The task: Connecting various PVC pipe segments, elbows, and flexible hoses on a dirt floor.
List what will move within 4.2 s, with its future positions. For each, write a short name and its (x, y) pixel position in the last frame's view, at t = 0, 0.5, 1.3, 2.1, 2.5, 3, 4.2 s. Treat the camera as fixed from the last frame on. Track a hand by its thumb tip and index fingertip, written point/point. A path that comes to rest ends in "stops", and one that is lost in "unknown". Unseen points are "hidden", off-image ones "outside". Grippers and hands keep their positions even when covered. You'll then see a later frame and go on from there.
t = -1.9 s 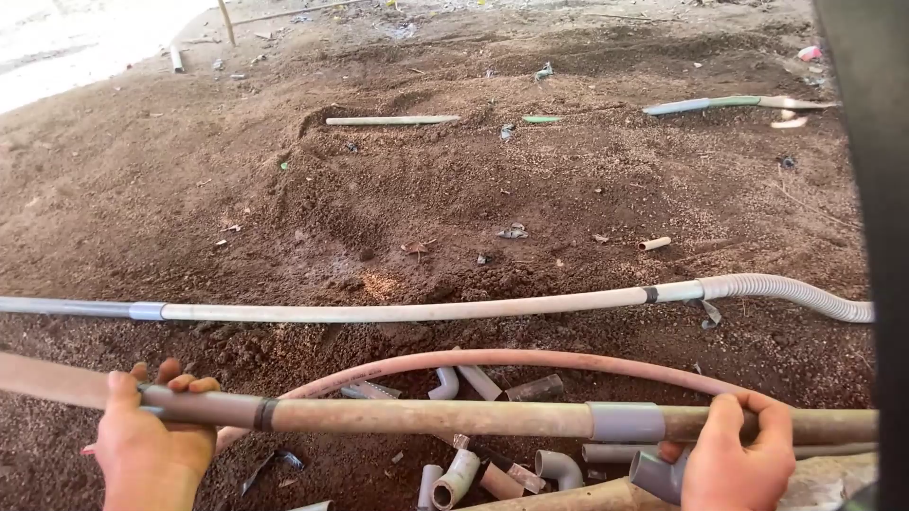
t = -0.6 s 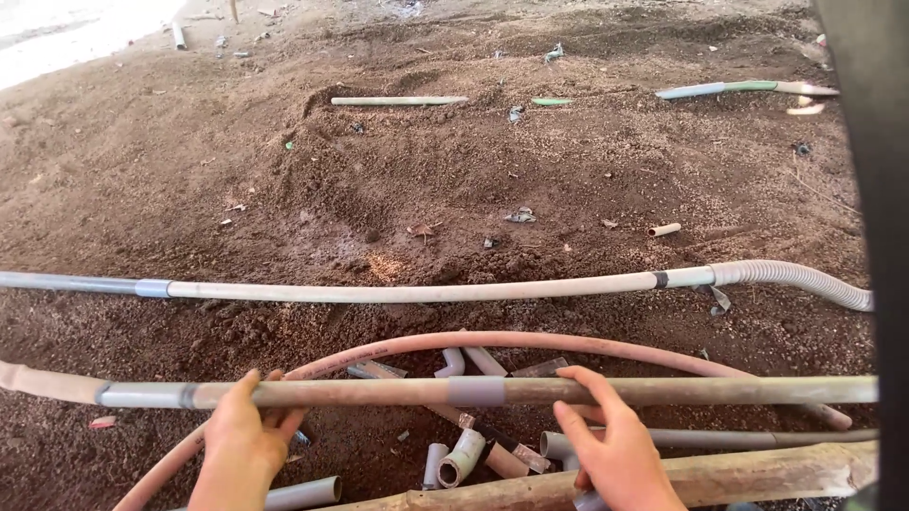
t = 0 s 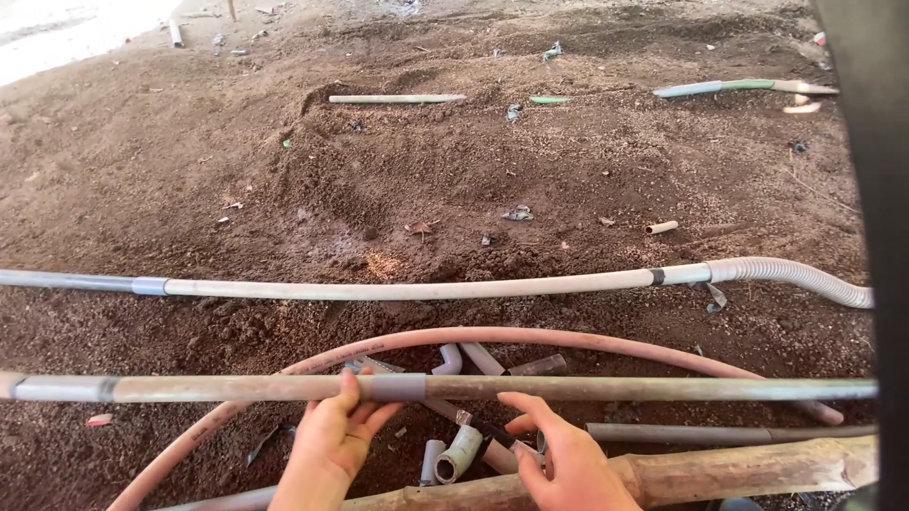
long joined PVC pipe with gray couplers: (270, 387) (235, 359) (278, 264) stops
curved pink hose: (454, 335) (454, 335) (454, 335) (431, 272) (318, 263) (269, 343) (323, 373)
large gray PVC elbow: hidden hidden hidden (597, 447) (635, 379) (619, 419) (633, 427)
left hand: (348, 375)/(342, 380) (313, 336)/(329, 340) (252, 404)/(261, 406) (167, 351)/(192, 389) (112, 278)/(105, 293) (173, 244)/(181, 226) (292, 331)/(301, 341)
right hand: (522, 454)/(503, 401) (534, 452)/(510, 406) (540, 441)/(515, 412) (587, 367)/(566, 371) (650, 292)/(595, 306) (617, 374)/(585, 366) (644, 366)/(610, 355)

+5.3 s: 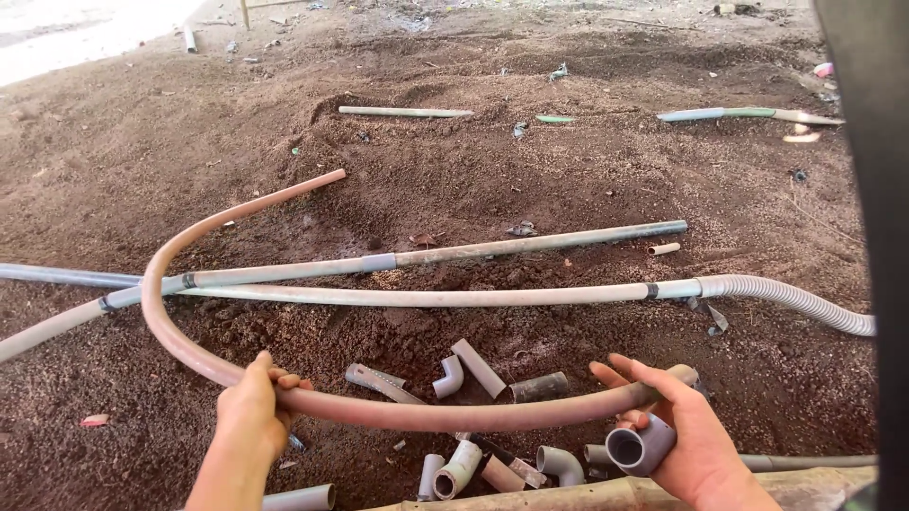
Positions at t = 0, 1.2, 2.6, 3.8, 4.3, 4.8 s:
curved pink hose: (234, 376) (206, 320) (202, 269) (205, 283) (206, 273) (210, 268)
large gray PVC elbow: (641, 446) (558, 492) (595, 383) (452, 453) (430, 428) (420, 452)
left hand: (266, 358)/(276, 369) (452, 378)/(445, 406) (407, 321)/(425, 329) (337, 387)/(351, 399) (350, 386)/(367, 398) (357, 408)/(376, 420)
right hand: (634, 361)/(620, 359) (541, 379)/(507, 382) (581, 359)/(534, 354) (432, 438)/(443, 433) (395, 425)/(402, 416) (395, 484)/(398, 428)

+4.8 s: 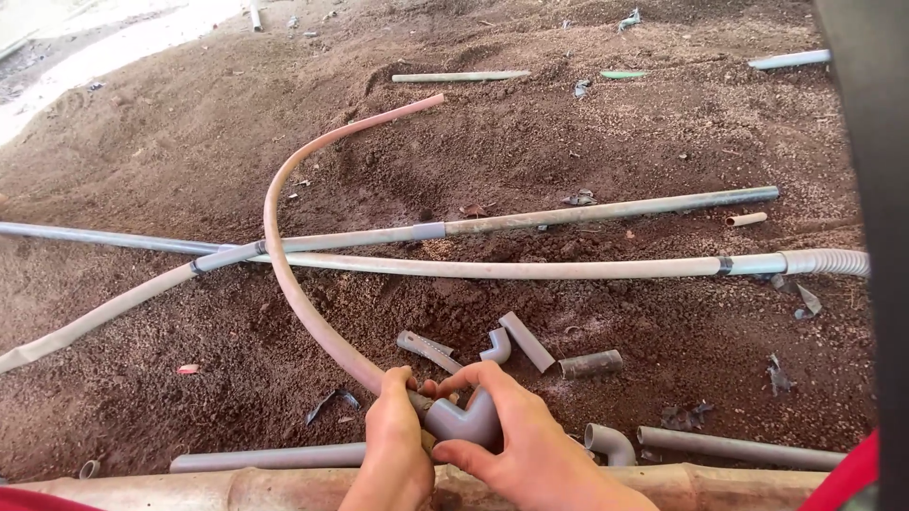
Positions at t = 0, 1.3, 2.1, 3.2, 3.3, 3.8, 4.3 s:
curved pink hose: (273, 238) (267, 243) (259, 256) (270, 242) (274, 241) (271, 234) (273, 253)
large gray PVC elbow: (466, 420) (546, 449) stops
small gray PVC elbow: (497, 346) (497, 346) (486, 356) (475, 445) (472, 447) (463, 442) (477, 480)
left hand: (405, 374)/(423, 387) (380, 348)/(390, 363) (391, 365)/(397, 377) (388, 352)/(387, 369) (388, 356)/(388, 374) (390, 367)/(378, 387) (388, 368)/(377, 394)
right hand: (438, 449)/(443, 396) (566, 422)/(565, 433) (495, 372)/(499, 351) (441, 456)/(477, 459) (444, 458)/(476, 454) (404, 452)/(454, 469) (446, 427)/(460, 493)

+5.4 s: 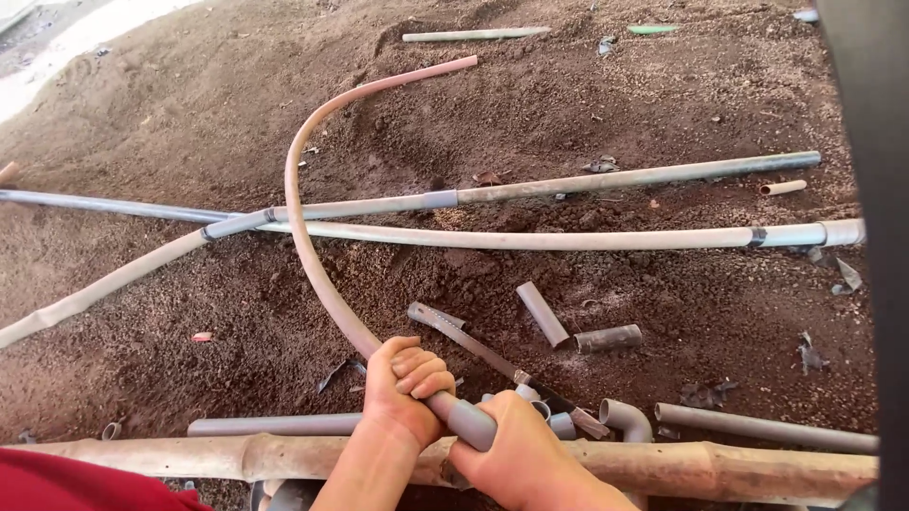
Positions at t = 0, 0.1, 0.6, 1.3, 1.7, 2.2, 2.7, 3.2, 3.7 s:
curved pink hose: (294, 210) (293, 208) (303, 196) (306, 186) (311, 192) (305, 202) (322, 183) (317, 144) (650, 188)
small gray PVC elbow: (474, 424) (472, 428) (481, 427) (483, 376) (481, 388) (484, 403) (535, 428) (519, 424) (191, 358)
left hand: (424, 337)/(393, 366) (424, 339)/(395, 368) (437, 341)/(416, 366) (432, 297)/(421, 321) (456, 318)/(425, 349) (455, 337)/(425, 367) (449, 325)/(438, 339) (421, 259)/(411, 265) (399, 320)/(404, 296)
right hand: (460, 450)/(486, 451) (462, 449)/(491, 453) (482, 449)/(499, 439) (498, 395)/(507, 388) (489, 410)/(503, 422) (478, 438)/(495, 440) (539, 454)/(543, 445) (490, 434)/(524, 430) (557, 300)/(534, 306)

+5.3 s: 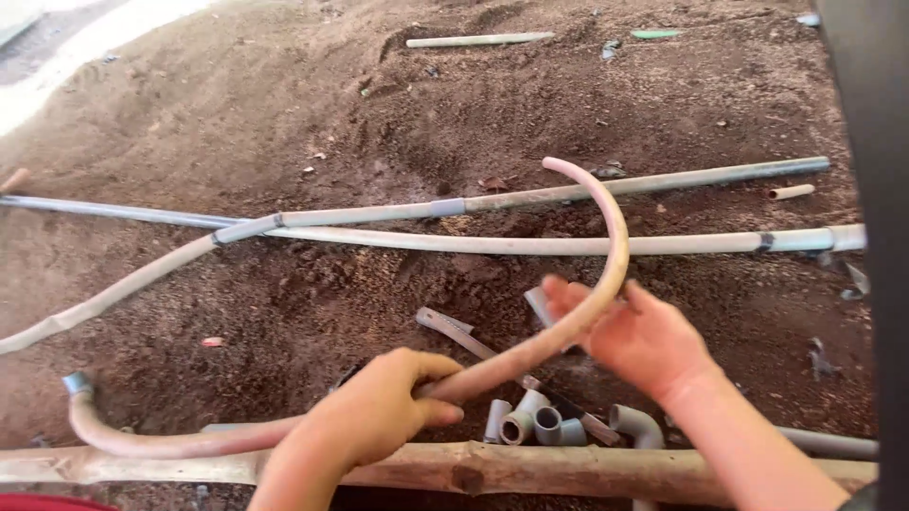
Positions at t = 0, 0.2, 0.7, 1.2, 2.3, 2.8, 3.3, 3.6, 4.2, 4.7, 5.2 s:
curved pink hose: (433, 395) (397, 394) (413, 342) (407, 297) (412, 337) (400, 331) (403, 352) (413, 358) (411, 386) (414, 389) (413, 402)
small gray PVC elbow: (77, 385) (58, 376) (80, 318) (80, 322) hidden hidden hidden hidden hidden hidden hidden
left hand: (455, 419)/(467, 400) (411, 417)/(425, 404) (391, 357)/(403, 333) (384, 301)/(390, 295) (457, 335)/(482, 318) (444, 334)/(450, 312) (449, 361)/(451, 336) (484, 348)/(481, 330) (522, 351)/(488, 313) (528, 368)/(490, 328) (550, 369)/(498, 332)
right hand: (616, 301)/(552, 298) (605, 273)/(577, 261) (609, 253)/(595, 235) (638, 263)/(639, 247) (713, 314)/(687, 307) (739, 331)/(740, 331) (748, 303)/(743, 308) (735, 298)/(743, 302) (671, 317)/(682, 318) (654, 332)/(664, 331) (624, 347)/(632, 346)

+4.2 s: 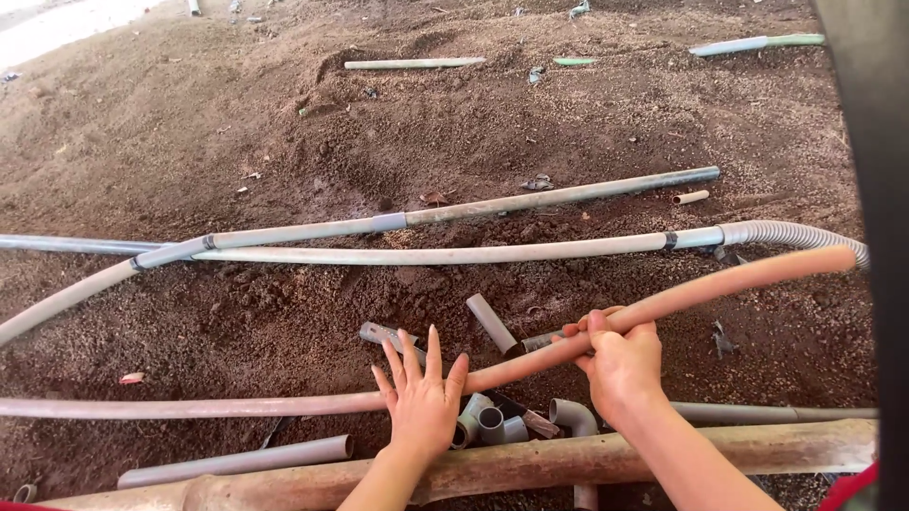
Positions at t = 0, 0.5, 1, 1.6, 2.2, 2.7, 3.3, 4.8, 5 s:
curved pink hose: (355, 403) (359, 406) (358, 419) (351, 422) (358, 423) (355, 423) (328, 419) (309, 428) (316, 426)
left hand: (464, 358)/(432, 325) (471, 375)/(435, 340) (492, 374)/(442, 343) (487, 383)/(450, 348) (501, 364)/(502, 315) (712, 231)/(671, 229) (536, 175)/(527, 199) (480, 216)/(462, 251) (474, 228)/(458, 266)
right hand: (594, 315)/(603, 315) (580, 329)/(589, 328) (555, 346)/(562, 344) (531, 344)/(536, 339) (529, 348)/(532, 341) (535, 361)/(534, 344) (516, 361)/(503, 335) (487, 392)/(486, 380) (483, 402)/(485, 389)

